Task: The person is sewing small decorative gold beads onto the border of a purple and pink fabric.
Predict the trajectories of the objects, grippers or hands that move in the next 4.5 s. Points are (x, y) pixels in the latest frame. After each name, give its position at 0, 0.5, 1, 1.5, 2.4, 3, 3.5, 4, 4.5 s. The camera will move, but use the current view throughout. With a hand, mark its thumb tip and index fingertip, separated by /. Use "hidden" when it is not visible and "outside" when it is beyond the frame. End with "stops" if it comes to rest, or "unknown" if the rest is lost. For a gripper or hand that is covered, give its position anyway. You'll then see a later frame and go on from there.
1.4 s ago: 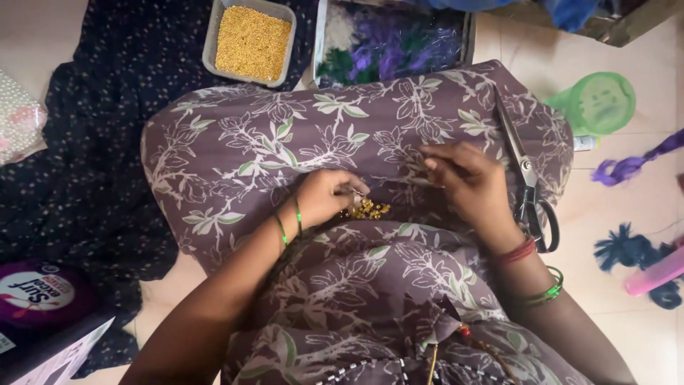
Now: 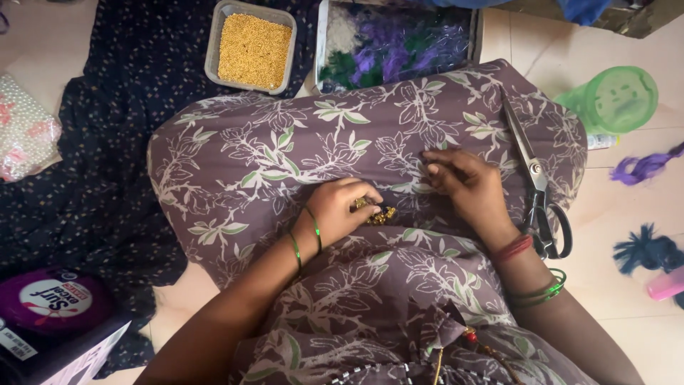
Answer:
left hand: (377, 210)/(376, 199) (382, 214)/(378, 203) (376, 206)/(384, 197) (316, 109)/(362, 131) (245, 67)/(242, 71) (328, 51)/(337, 60) (432, 107)/(449, 103) (435, 114)/(449, 111) (436, 124)/(445, 113)
right hand: (432, 169)/(426, 155) (433, 170)/(427, 157) (432, 172)/(427, 157) (428, 168)/(423, 153) (427, 169)/(422, 156) (447, 146)/(444, 124) (475, 142)/(481, 118) (471, 151)/(487, 123) (467, 147)/(481, 127)

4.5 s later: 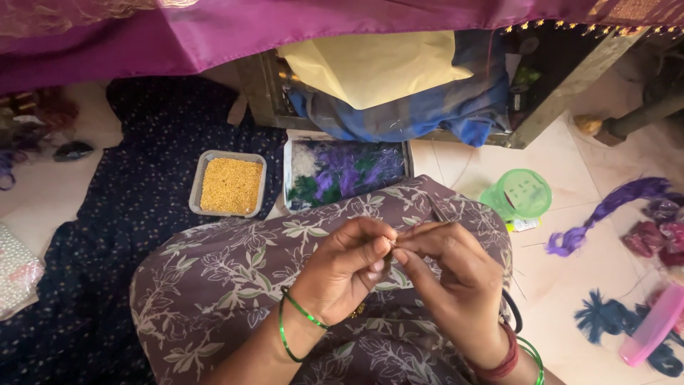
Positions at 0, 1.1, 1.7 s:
thin sewing needle: (392, 245) (382, 255) (382, 252)
left hand: (377, 242)/(382, 233) (348, 207)/(365, 212) (349, 206)/(362, 213)
right hand: (399, 257)/(403, 243) (392, 270)/(394, 263) (394, 271)/(395, 262)

